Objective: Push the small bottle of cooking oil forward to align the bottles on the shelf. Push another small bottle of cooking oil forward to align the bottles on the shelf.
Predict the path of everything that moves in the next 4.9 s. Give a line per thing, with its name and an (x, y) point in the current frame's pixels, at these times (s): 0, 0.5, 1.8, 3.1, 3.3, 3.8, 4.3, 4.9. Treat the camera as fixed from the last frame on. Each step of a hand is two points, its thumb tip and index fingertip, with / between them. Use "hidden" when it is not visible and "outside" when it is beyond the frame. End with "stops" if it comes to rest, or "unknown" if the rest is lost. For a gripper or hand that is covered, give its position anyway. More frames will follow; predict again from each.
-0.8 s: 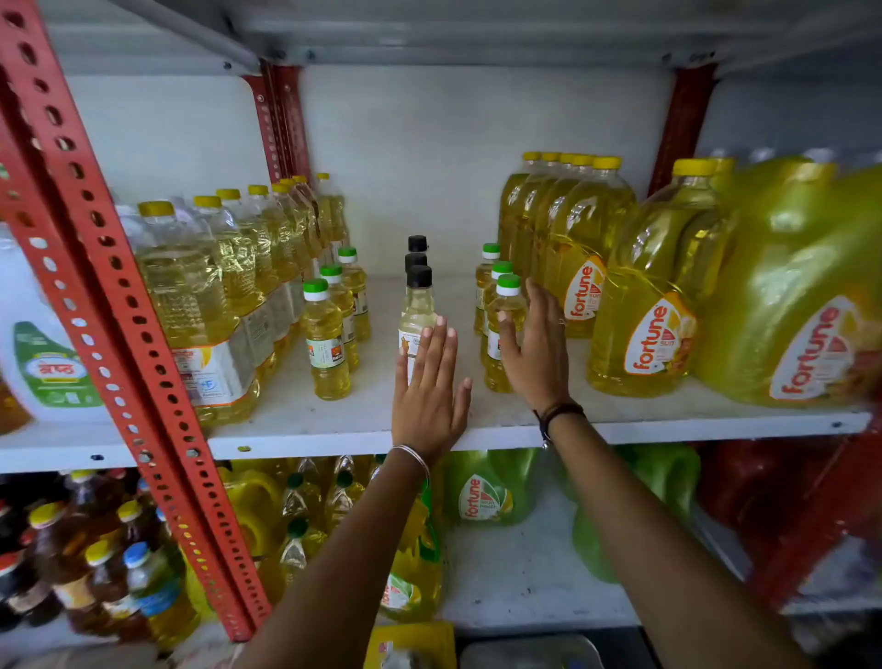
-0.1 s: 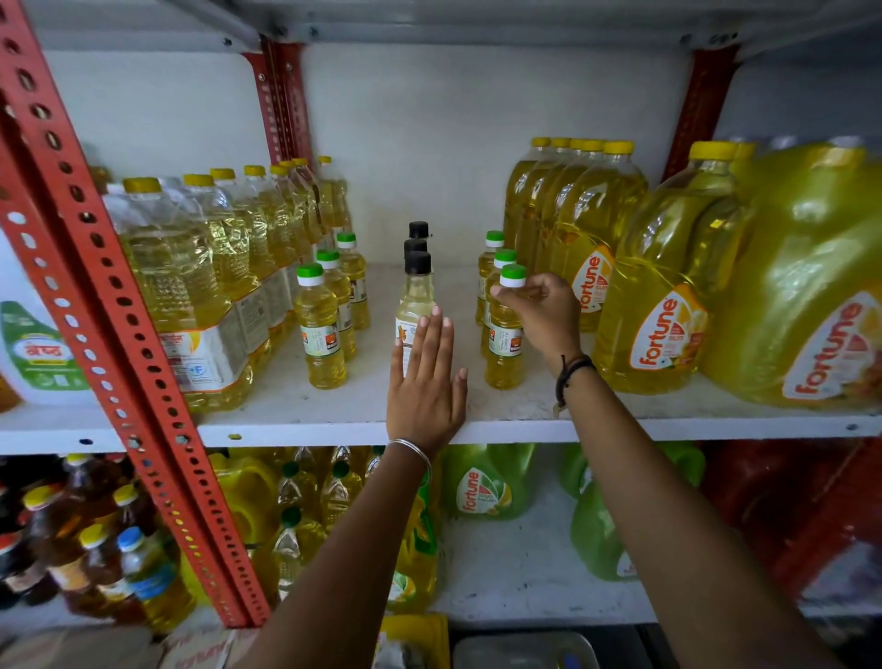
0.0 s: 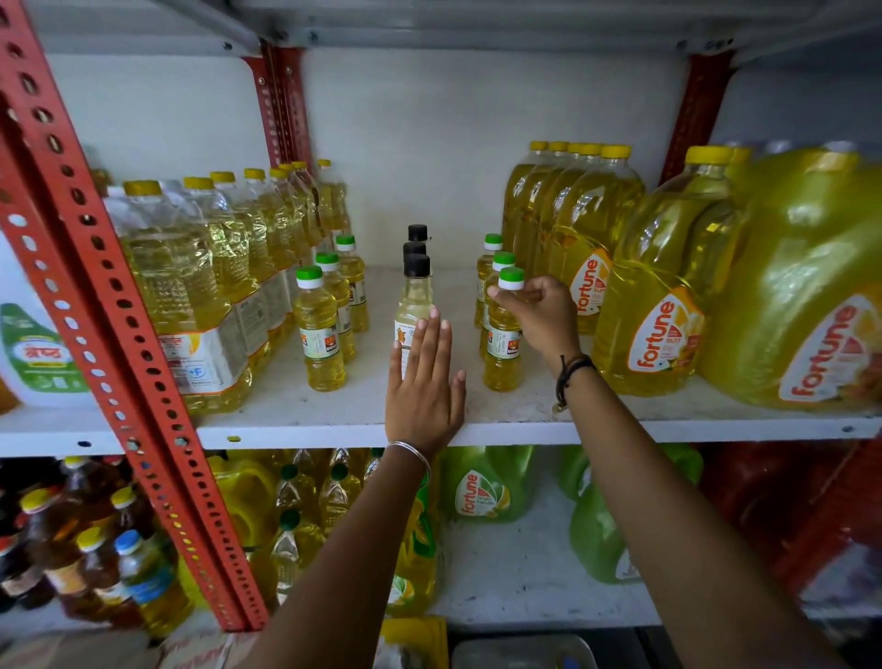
small green-capped oil bottle: (504, 331) (509, 333) (519, 350) stops
small black-capped oil bottle: (413, 314) (413, 314) (413, 314) (411, 326) (411, 327) (413, 345) (412, 350) (382, 351)
left hand: (457, 368)/(439, 319) (453, 381)/(441, 332) (406, 370)/(386, 324) (356, 388)/(343, 339) (356, 387)/(343, 339) (356, 388)/(344, 340) (356, 387)/(343, 340) (285, 381)/(265, 333)
right hand: (491, 286)/(514, 289) (505, 294)/(509, 288) (507, 298)/(530, 280) (400, 298)/(421, 288) (399, 300)/(414, 293) (402, 315)/(411, 305) (400, 318)/(411, 309) (351, 307)/(374, 284)

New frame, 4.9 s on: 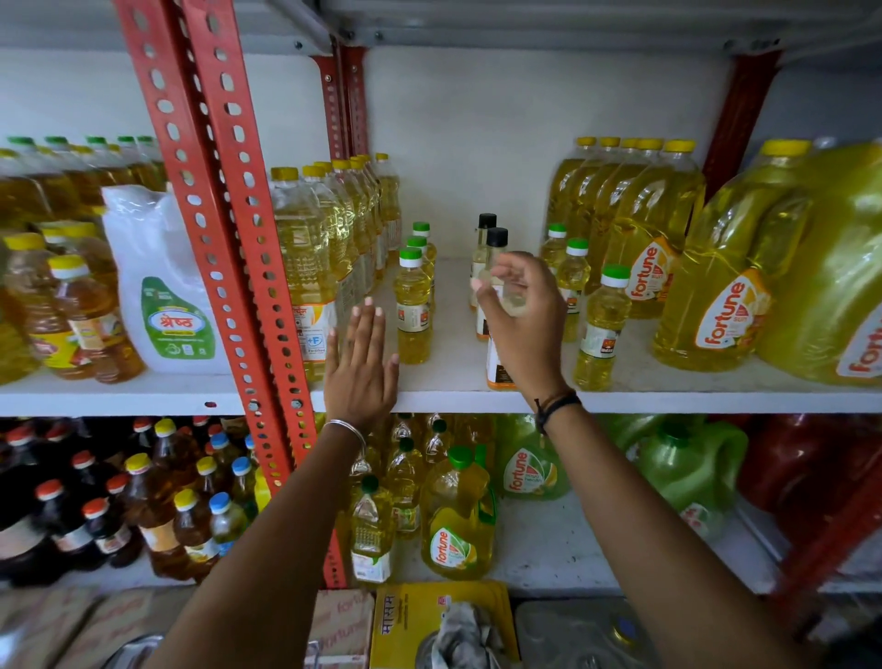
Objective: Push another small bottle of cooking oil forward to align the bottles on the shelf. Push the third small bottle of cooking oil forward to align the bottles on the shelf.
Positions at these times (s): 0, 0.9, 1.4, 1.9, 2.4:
small green-capped oil bottle: (413, 308) (415, 309) (415, 311) (408, 326) (409, 328)
left hand: (391, 350)/(371, 307) (373, 359)/(355, 311) stops
right hand: (480, 278)/(497, 259) (401, 272)/(413, 273) (404, 271)/(415, 271) (396, 282)/(407, 277) (395, 285)/(406, 280)

